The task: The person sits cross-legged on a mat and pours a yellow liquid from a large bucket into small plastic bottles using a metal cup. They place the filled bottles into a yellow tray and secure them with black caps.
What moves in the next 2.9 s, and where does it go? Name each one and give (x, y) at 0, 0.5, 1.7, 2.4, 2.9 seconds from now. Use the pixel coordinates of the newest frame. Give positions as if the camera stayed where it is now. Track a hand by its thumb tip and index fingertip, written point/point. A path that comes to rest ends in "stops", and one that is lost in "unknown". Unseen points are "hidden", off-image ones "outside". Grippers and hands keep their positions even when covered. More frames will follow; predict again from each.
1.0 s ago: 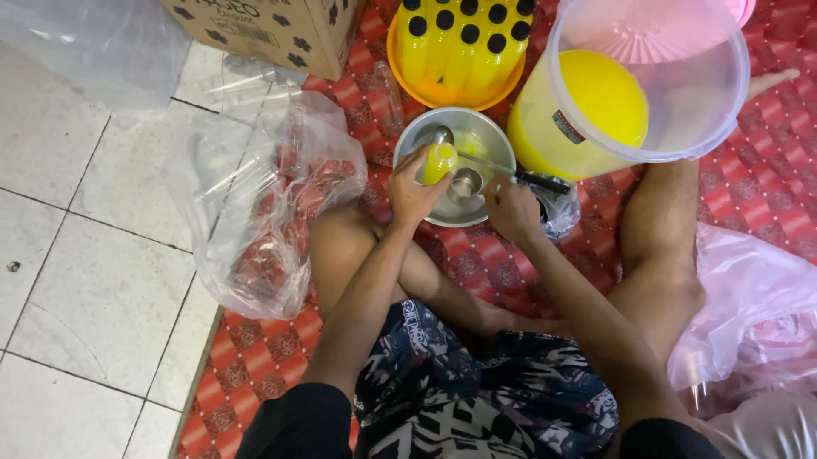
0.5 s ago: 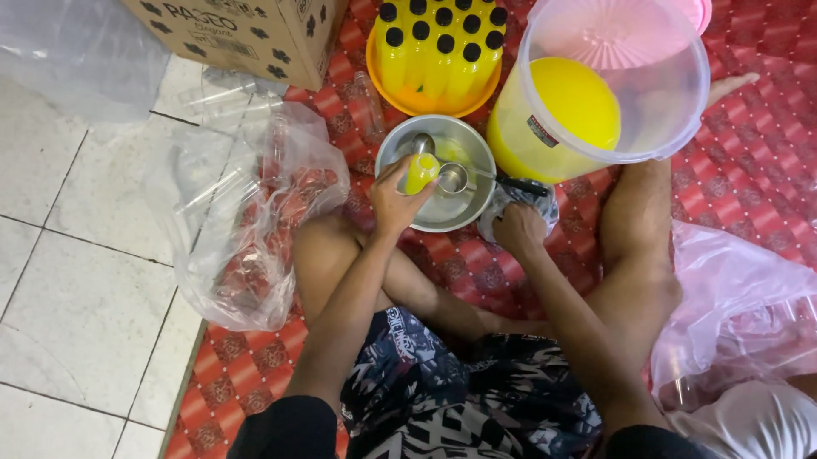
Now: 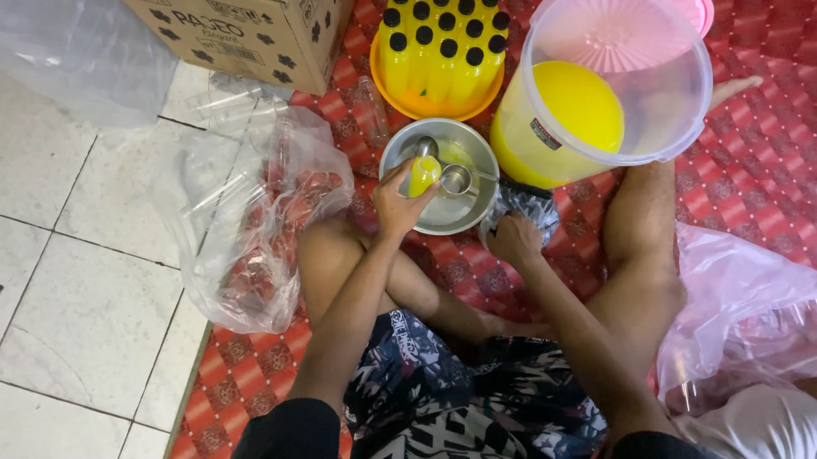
small plastic bottle of yellow liquid: (423, 176) (422, 175) (430, 185) (435, 189) (435, 196)
black bottle cap: hidden (492, 230) (442, 171) stops
left hand: (435, 182)/(419, 159) (435, 182)/(419, 157) (446, 191)/(433, 164) (452, 200)/(441, 173) (447, 196)/(435, 170)
right hand: (488, 238)/(504, 233) (485, 240)/(495, 221) (436, 178)/(438, 160) (432, 185)/(446, 169) (427, 176)/(452, 166)

